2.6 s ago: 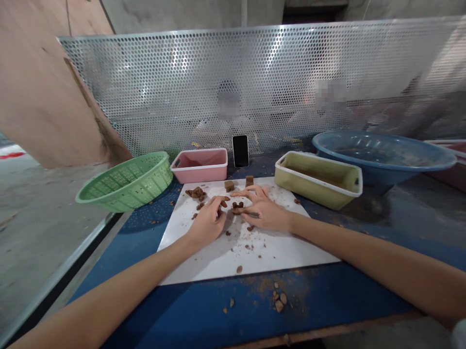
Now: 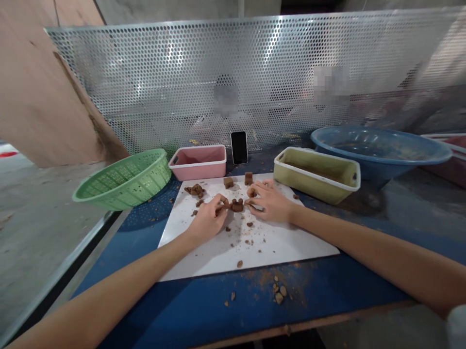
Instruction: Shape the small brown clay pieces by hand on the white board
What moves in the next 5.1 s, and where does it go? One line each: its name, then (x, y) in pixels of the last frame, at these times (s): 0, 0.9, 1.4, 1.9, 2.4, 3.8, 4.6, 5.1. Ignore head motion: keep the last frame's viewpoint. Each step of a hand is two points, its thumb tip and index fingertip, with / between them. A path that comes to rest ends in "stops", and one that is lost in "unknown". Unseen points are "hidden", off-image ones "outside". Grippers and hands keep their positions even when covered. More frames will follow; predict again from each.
left hand: (223, 210)/(226, 208) (221, 208)/(227, 202) (225, 213)/(238, 198) (228, 213)/(241, 200) (229, 214)/(241, 201) (216, 204)/(219, 192) (223, 206)/(227, 200) (220, 205)/(226, 199)
right hand: (247, 206)/(247, 208) (246, 210)/(245, 212) (248, 207)/(244, 211) (247, 206)/(246, 212) (248, 204)/(248, 211) (248, 203)/(251, 210) (245, 198)/(245, 195) (238, 200)/(237, 197)

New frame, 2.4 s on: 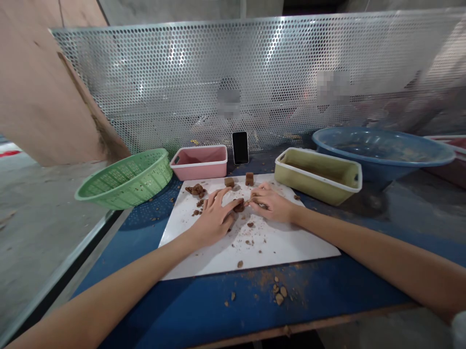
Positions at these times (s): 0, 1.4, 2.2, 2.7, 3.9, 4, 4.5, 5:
left hand: (230, 214)/(242, 201) (216, 204)/(220, 192) (224, 206)/(228, 200) stops
right hand: (249, 204)/(249, 211) (249, 203)/(252, 211) (246, 198)/(246, 195) (238, 200)/(238, 197) (239, 203)/(243, 203) (238, 203)/(243, 203) (239, 202)/(245, 205) (244, 202)/(242, 202)

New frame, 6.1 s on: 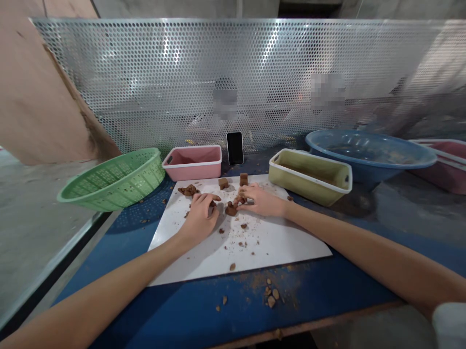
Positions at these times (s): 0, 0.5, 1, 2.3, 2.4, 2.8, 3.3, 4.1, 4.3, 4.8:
left hand: (214, 207)/(220, 203) (214, 207)/(220, 203) (211, 207)/(216, 200) (229, 216)/(236, 215) (230, 216)/(236, 215) (230, 216)/(236, 214) (229, 216)/(237, 215) (219, 212)/(224, 202) (220, 214)/(227, 205) (215, 209)/(221, 202)
right hand: (235, 208)/(235, 206) (237, 208)/(234, 202) (239, 204)/(236, 202) (240, 203)/(234, 204) (240, 203)/(234, 205) (237, 207)/(235, 207) (236, 207)/(236, 206) (237, 210)/(237, 203) (233, 218)/(236, 203) (233, 212)/(235, 202)

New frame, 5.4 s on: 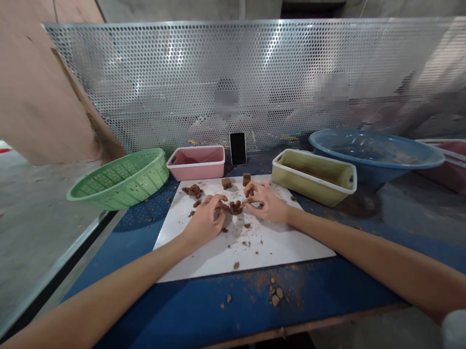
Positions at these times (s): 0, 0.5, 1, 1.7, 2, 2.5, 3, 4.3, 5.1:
right hand: (243, 205)/(244, 211) (243, 209)/(241, 215) (241, 213)/(236, 216) (244, 212)/(247, 216) (243, 211)/(246, 216) (237, 213)/(236, 194) (234, 213)/(232, 190) (235, 214)/(231, 184) (247, 203)/(241, 190)

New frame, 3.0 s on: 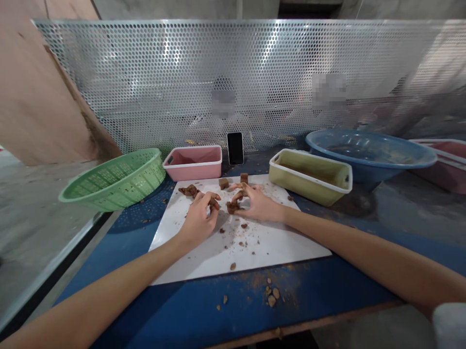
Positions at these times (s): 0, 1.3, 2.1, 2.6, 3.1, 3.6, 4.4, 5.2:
left hand: (213, 208)/(220, 204) (212, 207)/(219, 202) (213, 210)/(220, 205) (218, 215)/(220, 213) (220, 218)/(222, 218) (214, 211)/(218, 210) (224, 218)/(233, 199) (227, 219)/(236, 202)
right hand: (230, 213)/(229, 190) (232, 214)/(228, 184) (244, 203)/(238, 190) (249, 210)/(239, 210) (248, 211)/(238, 210) (247, 210)/(241, 208) (263, 169)/(260, 165) (275, 164)/(293, 174)

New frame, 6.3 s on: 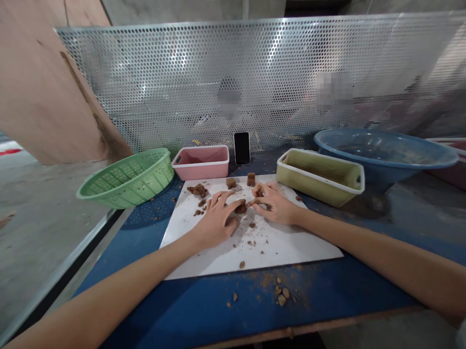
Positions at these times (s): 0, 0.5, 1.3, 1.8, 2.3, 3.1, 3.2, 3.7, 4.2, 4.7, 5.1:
left hand: (232, 218)/(246, 203) (232, 218)/(245, 203) (232, 218)/(245, 203) (229, 213)/(243, 203) (230, 217)/(246, 213) (228, 215)/(243, 214) (228, 215)/(243, 213) (228, 215)/(243, 214) (228, 216)/(244, 213) (227, 211)/(240, 212) (222, 207)/(231, 211)
right hand: (252, 206)/(250, 210) (252, 210)/(247, 213) (252, 209)/(247, 213) (254, 213)/(252, 217) (252, 214)/(250, 218) (248, 212)/(247, 218) (249, 210)/(248, 217) (249, 215)/(249, 221) (249, 208)/(252, 215) (251, 207)/(250, 212) (252, 207)/(252, 215)

